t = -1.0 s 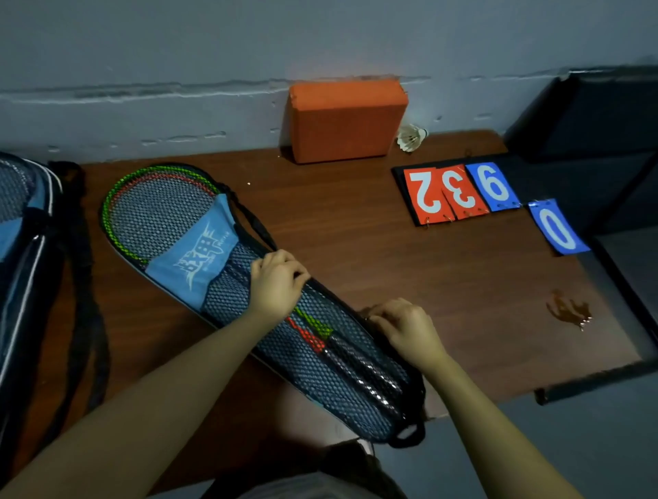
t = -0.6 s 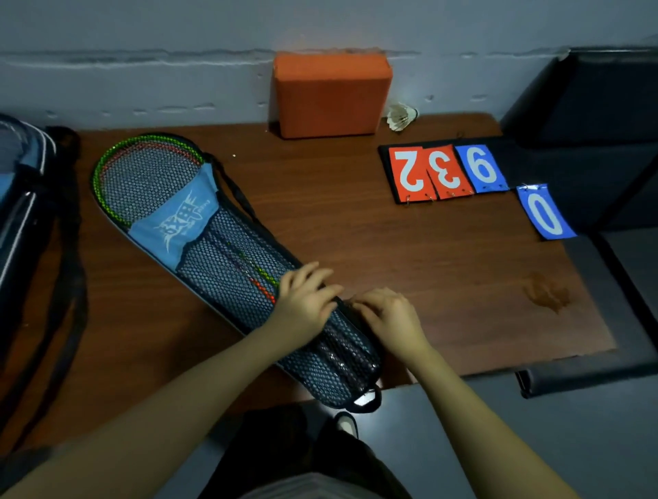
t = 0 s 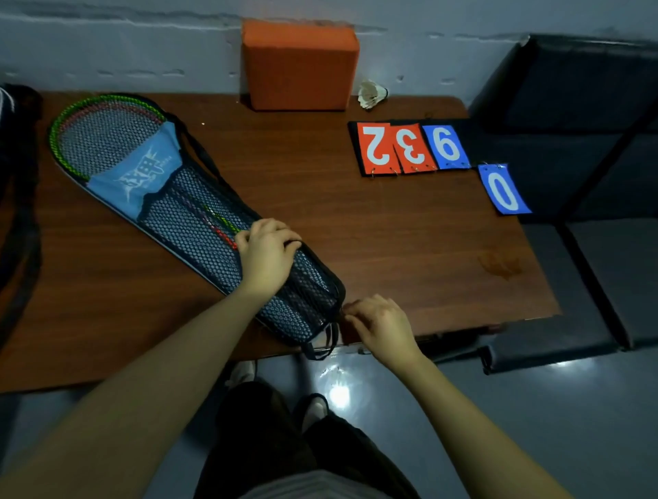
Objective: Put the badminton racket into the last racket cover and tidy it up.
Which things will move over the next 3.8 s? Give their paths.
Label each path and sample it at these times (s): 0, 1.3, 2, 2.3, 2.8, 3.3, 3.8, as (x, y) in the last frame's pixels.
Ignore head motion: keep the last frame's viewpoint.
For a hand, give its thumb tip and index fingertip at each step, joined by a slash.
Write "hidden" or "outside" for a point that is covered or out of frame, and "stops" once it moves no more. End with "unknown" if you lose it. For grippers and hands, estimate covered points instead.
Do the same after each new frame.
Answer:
blue and black mesh racket cover with green and red rackets: (200, 211) (162, 230) (131, 229) (85, 260) outside outside outside
left hand: (297, 235)/(297, 236) (169, 261)/(133, 243) (112, 245)/(90, 213) (40, 260)/(14, 217) outside outside outside
right hand: (352, 316)/(349, 318) (215, 243)/(206, 210) (176, 232)/(174, 216) (126, 250)/(127, 233) outside outside outside

